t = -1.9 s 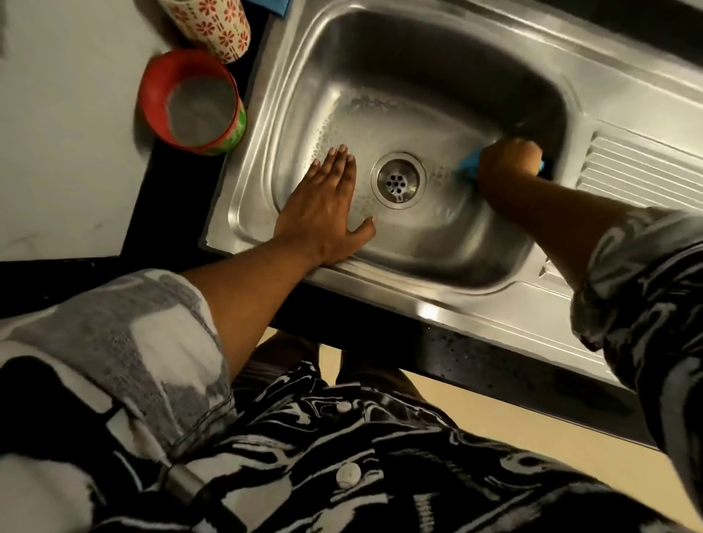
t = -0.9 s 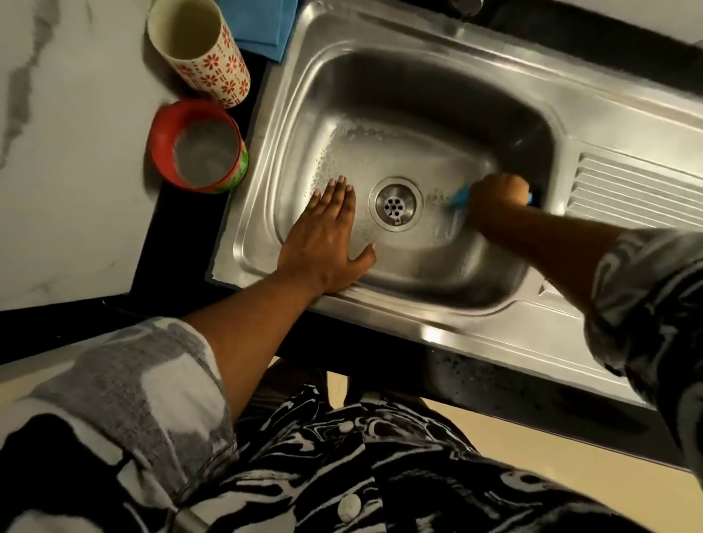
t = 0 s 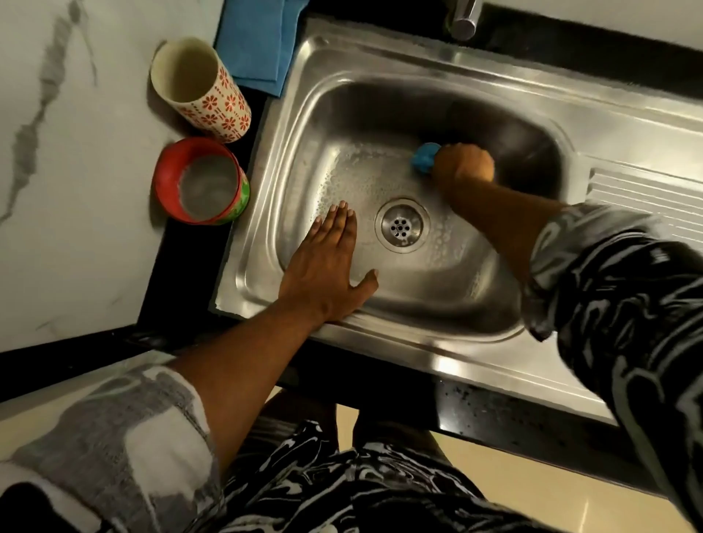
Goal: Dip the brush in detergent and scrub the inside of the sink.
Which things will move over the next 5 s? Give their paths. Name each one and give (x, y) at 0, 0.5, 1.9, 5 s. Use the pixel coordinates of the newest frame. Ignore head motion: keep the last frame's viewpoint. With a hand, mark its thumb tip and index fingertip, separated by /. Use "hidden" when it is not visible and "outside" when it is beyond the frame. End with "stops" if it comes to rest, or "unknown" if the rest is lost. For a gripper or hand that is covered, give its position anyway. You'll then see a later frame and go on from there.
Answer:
blue scrub brush: (427, 157) (457, 167) (418, 202) (479, 183)
right hand: (440, 167)/(454, 162) (457, 173)/(473, 166) (425, 214)/(441, 208) (473, 212)/(473, 220)

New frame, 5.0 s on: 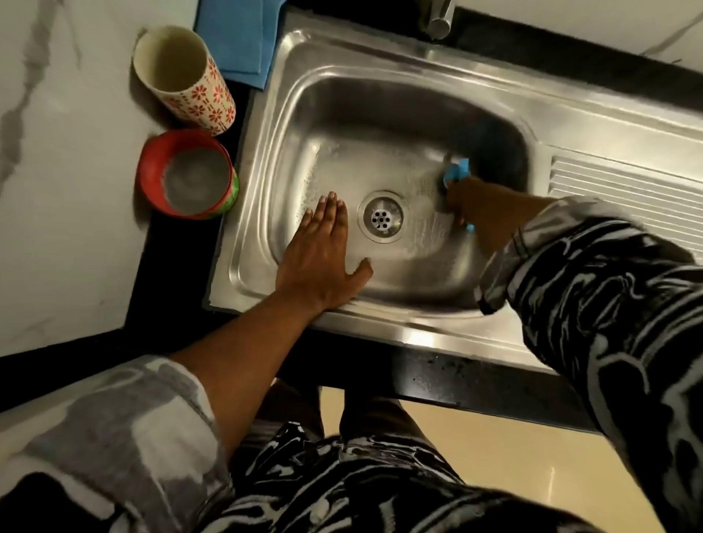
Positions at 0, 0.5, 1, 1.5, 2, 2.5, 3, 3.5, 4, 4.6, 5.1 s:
blue scrub brush: (457, 173) (414, 232) (428, 201) (315, 202) (368, 212) (358, 224) (404, 184) (369, 255) (417, 199) (368, 195) (364, 251)
right hand: (453, 199)/(453, 207) (407, 243)/(417, 241) (422, 209)/(441, 212) (338, 223)/(349, 219) (365, 222)/(384, 217) (365, 238)/(376, 235) (397, 198)/(408, 202) (374, 266)/(388, 262) (411, 213)/(430, 210) (377, 209)/(389, 204) (373, 265)/(384, 259)

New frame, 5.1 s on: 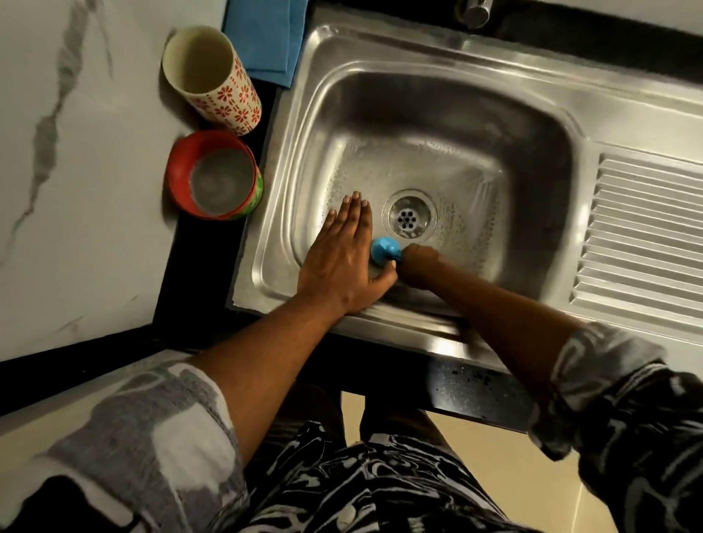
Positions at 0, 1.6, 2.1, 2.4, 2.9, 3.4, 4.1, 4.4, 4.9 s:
blue scrub brush: (388, 252) (361, 134) (355, 171) (351, 194) (343, 239) (188, 170) (198, 164) (339, 149) (333, 179)
left hand: (391, 262)/(362, 201) (349, 259)/(329, 205) (347, 262)/(330, 203) (346, 263)/(329, 205) (311, 283)/(292, 223) (310, 283)/(286, 225) (311, 283)/(291, 234) (306, 282)/(281, 226) (304, 285)/(287, 229)
right hand: (396, 266)/(408, 260) (367, 150)/(382, 137) unknown

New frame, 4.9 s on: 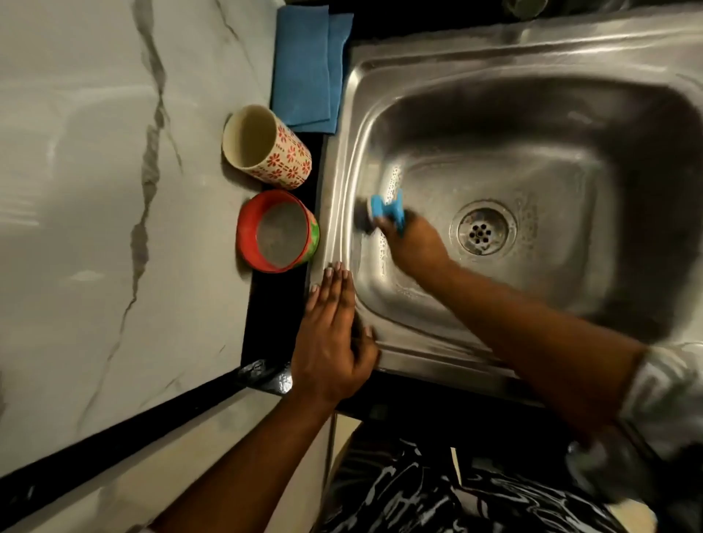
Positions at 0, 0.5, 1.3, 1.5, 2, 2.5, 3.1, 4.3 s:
blue scrub brush: (388, 211) (389, 184) (388, 246) (396, 195) (398, 189) (396, 199) (392, 236) (387, 274)
right hand: (372, 216)/(384, 220) (374, 191)/(386, 189) (377, 253)/(385, 256) (380, 198)/(388, 205) (390, 197)/(400, 200) (396, 209)/(406, 210) (386, 244)/(403, 243) (381, 280)/(399, 295)

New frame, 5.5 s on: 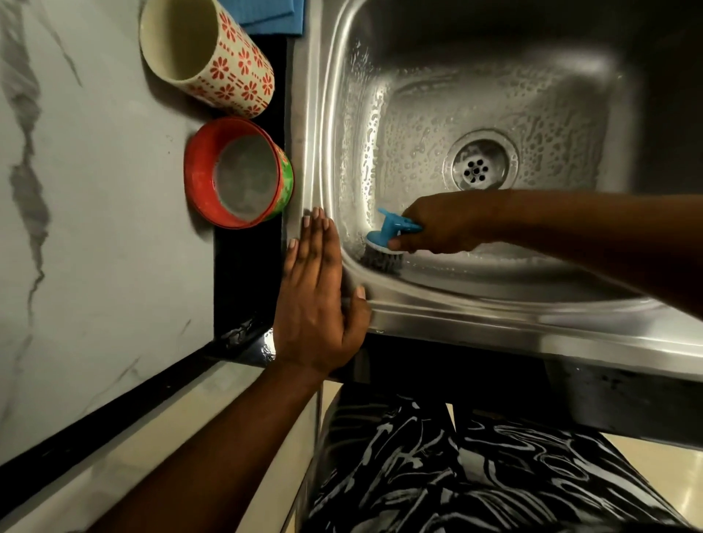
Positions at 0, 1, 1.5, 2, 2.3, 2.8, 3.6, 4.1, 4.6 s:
blue scrub brush: (390, 230) (431, 241) (474, 249) (485, 248) (379, 223) (380, 228) (458, 246) (492, 247) (438, 240)
right hand: (387, 244)/(425, 248) (425, 258)/(456, 264) (477, 269)/(492, 269) (487, 263)/(501, 267) (382, 240)/(391, 242) (390, 246)/(401, 245) (464, 263)/(477, 266) (490, 263)/(491, 263) (449, 260)/(462, 260)

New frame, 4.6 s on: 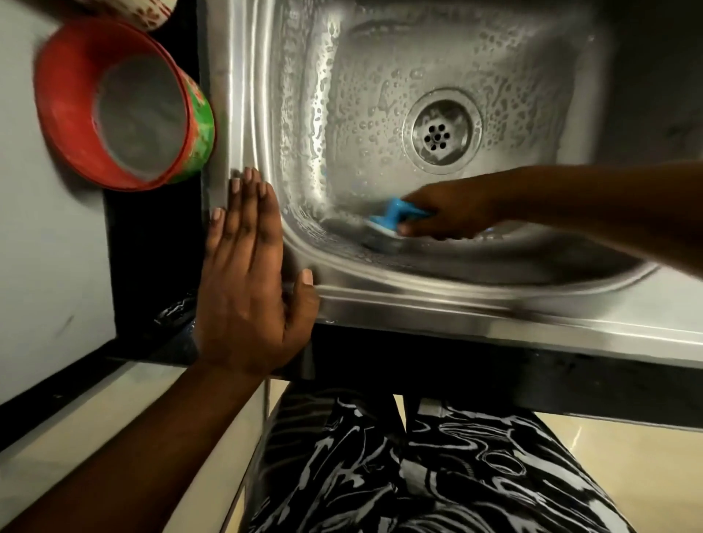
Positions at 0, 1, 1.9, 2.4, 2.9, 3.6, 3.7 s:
blue scrub brush: (395, 214) (54, 87) (555, 172) (349, 203) (359, 208) (345, 197) (424, 218)
left hand: (301, 262)/(254, 185) (306, 271)/(243, 183) stops
right hand: (408, 237)/(420, 237) (69, 99)/outside (558, 198)/(543, 161) (350, 225)/(360, 223) (374, 218)/(379, 220) (406, 281)/(386, 266) (430, 253)/(433, 242)

